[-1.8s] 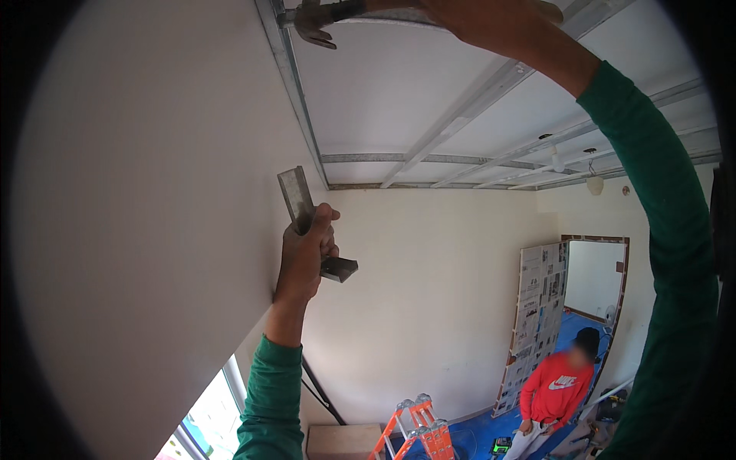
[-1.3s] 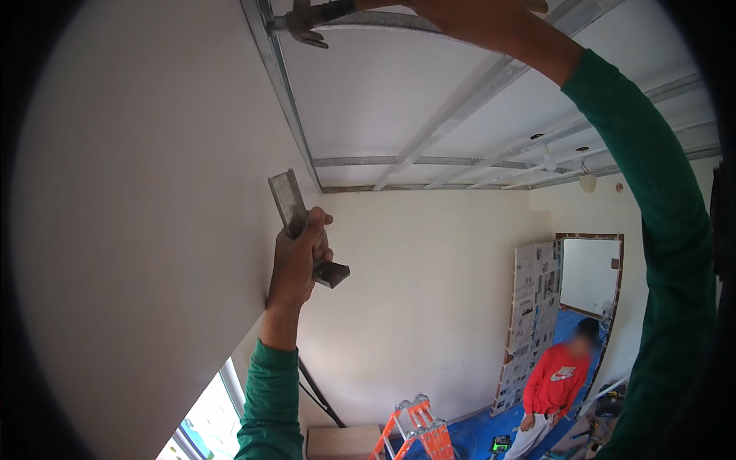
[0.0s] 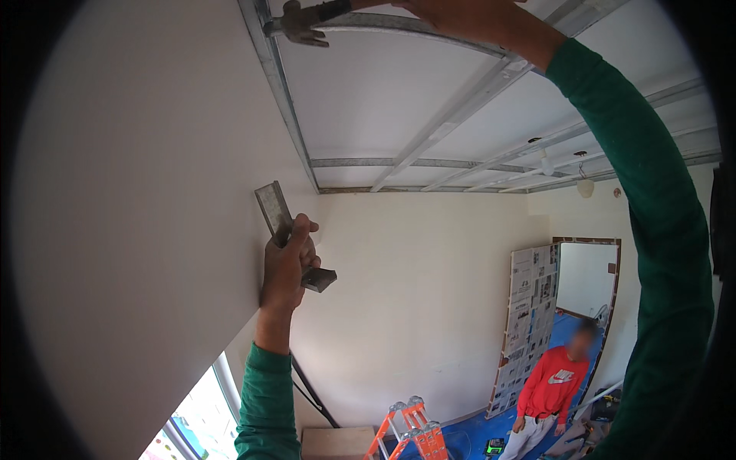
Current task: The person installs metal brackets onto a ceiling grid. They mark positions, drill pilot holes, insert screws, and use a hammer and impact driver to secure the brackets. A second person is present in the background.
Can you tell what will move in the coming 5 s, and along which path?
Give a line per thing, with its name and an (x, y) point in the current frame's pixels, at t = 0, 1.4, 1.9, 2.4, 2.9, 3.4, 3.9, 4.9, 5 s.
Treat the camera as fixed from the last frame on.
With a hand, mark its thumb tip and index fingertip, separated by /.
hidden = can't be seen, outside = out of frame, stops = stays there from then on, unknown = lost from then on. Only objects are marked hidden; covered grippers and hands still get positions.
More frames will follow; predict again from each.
claw hammer: (343, 8) (490, 452) outside hidden outside hidden hidden hidden hidden
L-shaped metal bracket: (284, 232) (397, 450) outside outside outside (387, 456) (396, 452) (402, 449) (407, 445)
left hand: (303, 217)/(312, 229) (402, 447)/(410, 445) outside outside outside (396, 456)/(399, 455) (405, 448)/(412, 453) (393, 436)/(411, 444) (399, 435)/(414, 443)
right hand: outside outside outside outside outside outside (414, 459)/(416, 459) stops

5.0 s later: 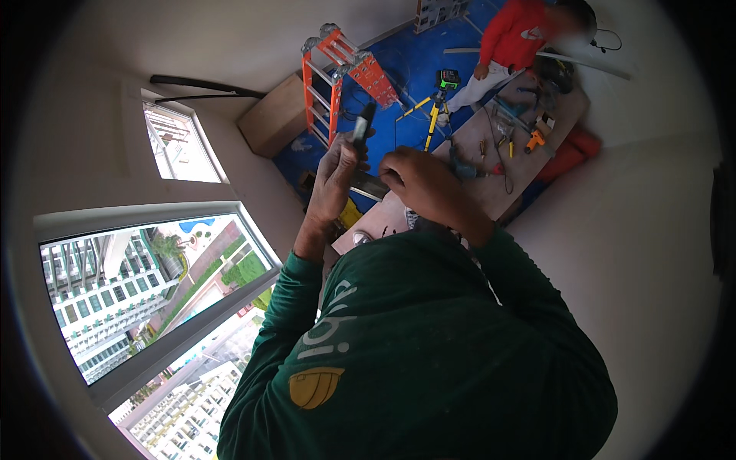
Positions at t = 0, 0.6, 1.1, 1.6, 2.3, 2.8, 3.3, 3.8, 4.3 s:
L-shaped metal bracket: (359, 149) (368, 152) (374, 148) (392, 157) (411, 177) (379, 178) (391, 196) (357, 198) (350, 217)
left hand: (341, 143)/(366, 134) (346, 146)/(375, 150) (354, 139)/(381, 153) (387, 154)/(384, 155) (408, 168)/(405, 168) (347, 142)/(385, 160) (387, 156)/(407, 160) (357, 159)/(373, 162) (360, 188)/(362, 178)
right hand: (384, 175)/(385, 169) (369, 197)/(362, 184) (373, 196)/(363, 179) (376, 195)/(377, 186) (385, 211)/(388, 207) (404, 186)/(413, 182) (419, 167)/(419, 161) (500, 150)/(504, 150) (529, 178)/(525, 182)

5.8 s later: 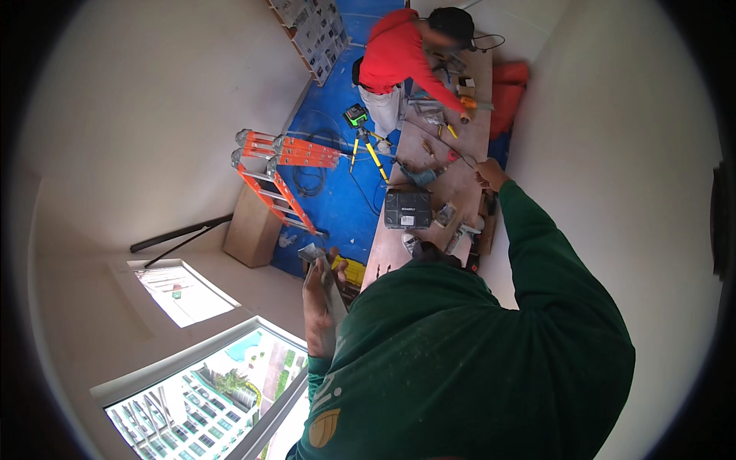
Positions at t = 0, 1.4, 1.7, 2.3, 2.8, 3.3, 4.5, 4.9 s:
L-shaped metal bracket: (325, 279) (313, 259) (326, 227) (337, 195) (294, 215) (286, 239) (285, 232) (283, 232)
orange cordless drill: (467, 106) (430, 151) (444, 161) (396, 205) (388, 171) (383, 236) (364, 242) (363, 244)
left hand: (318, 261)/(328, 254) (308, 245)/(309, 235) (330, 206)/(334, 196) (338, 171)/(355, 163) (289, 194)/(302, 187) (261, 233)/(282, 219) stops
right hand: (482, 159)/(475, 167) (428, 139)/(434, 138) (442, 158)/(439, 145) (418, 226)/(397, 212) (372, 215)/(356, 196) (369, 255)/(353, 234) (361, 262)/(339, 232) (358, 260)/(338, 233)

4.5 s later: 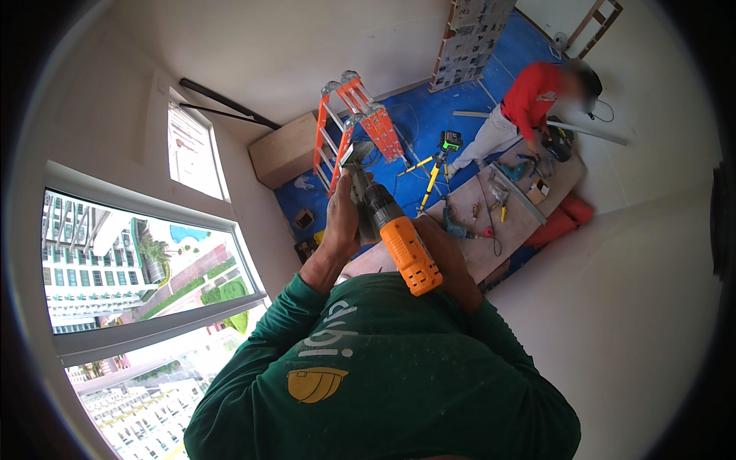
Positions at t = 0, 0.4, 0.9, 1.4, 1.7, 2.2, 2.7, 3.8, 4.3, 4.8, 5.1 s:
L-shaped metal bracket: (359, 186) (358, 185) (356, 169) (353, 154) (352, 147) (349, 131) hidden hidden hidden hidden hidden
orange cordless drill: (405, 247) (404, 248) (393, 248) (387, 244) (387, 245) (396, 244) (514, 117) hidden hidden hidden hidden
left hand: (345, 170)/(370, 176) (344, 170)/(370, 176) (342, 159)/(370, 172) (338, 150)/(363, 165) (338, 150)/(362, 165) (346, 142)/(372, 154) unknown
right hand: (401, 262)/(406, 225) (402, 258)/(406, 225) (403, 242)/(406, 227) (400, 232)/(407, 224) (401, 232)/(408, 224) (408, 227)/(416, 213) (580, 58)/(636, 45) unknown

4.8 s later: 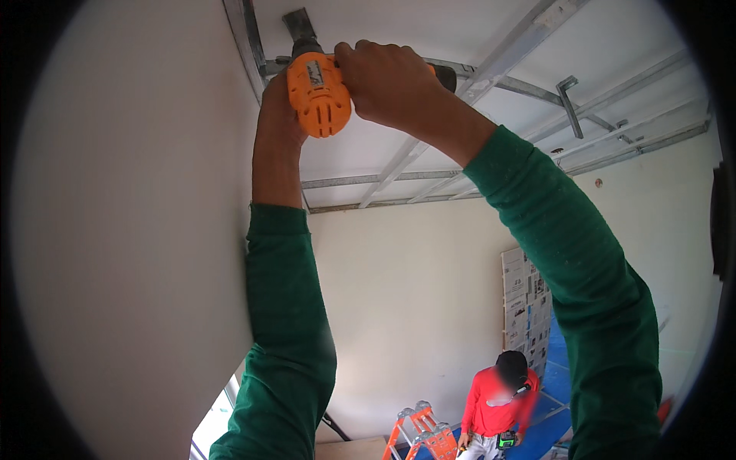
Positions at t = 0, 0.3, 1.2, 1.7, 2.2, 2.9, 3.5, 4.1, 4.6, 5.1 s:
L-shaped metal bracket: (301, 34) (301, 32) (300, 33) (297, 32) (298, 30) (300, 30) (287, 54) (281, 46) hidden hidden
orange cordless drill: (320, 92) (300, 94) (313, 82) (317, 75) (323, 69) (319, 69) (479, 267) (524, 413) (536, 445) outside
left hand: (298, 64)/(319, 62) (292, 62)/(311, 57) (287, 60)/(309, 54) (289, 60)/(311, 54) (288, 52)/(313, 49) (286, 56)/(308, 50) (285, 59)/(288, 63) (274, 56)/(284, 71) unknown
right hand: (364, 90)/(357, 70) (348, 101)/(349, 80) (358, 89)/(349, 70) (358, 86)/(348, 65) (362, 72)/(346, 56) (362, 65)/(354, 55) (496, 274)/(509, 248) (511, 424)/(513, 414) (523, 457)/(523, 454) outside

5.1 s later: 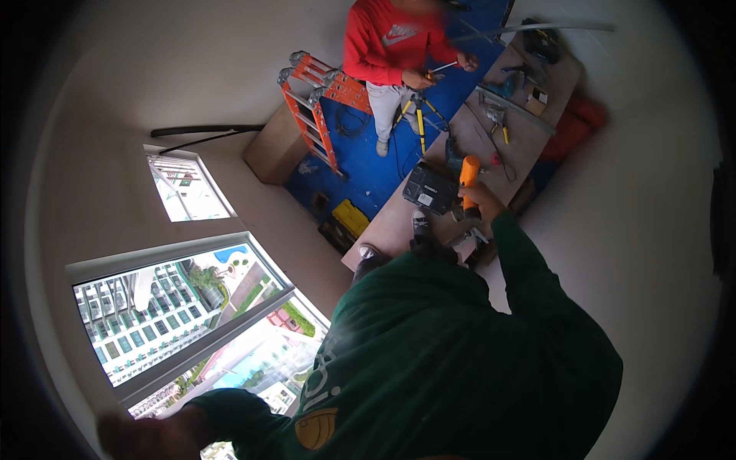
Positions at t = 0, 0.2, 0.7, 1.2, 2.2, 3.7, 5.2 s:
orange cordless drill: (469, 178) (480, 175) (483, 170) (478, 183) (479, 170) (471, 83) (471, 83)
left hand: (139, 412)/(118, 388) (208, 379)/(235, 362) (406, 359)/(409, 298) (330, 297)/(325, 299) (330, 288)/(335, 291) (325, 268)/(330, 272) (321, 241)/(322, 243)
right hand: (459, 192)/(461, 188) (468, 183)/(469, 185) (473, 173)/(474, 175) (470, 188)/(471, 192) (469, 180)/(472, 183) (446, 207)/(448, 214) (462, 279)/(463, 281)

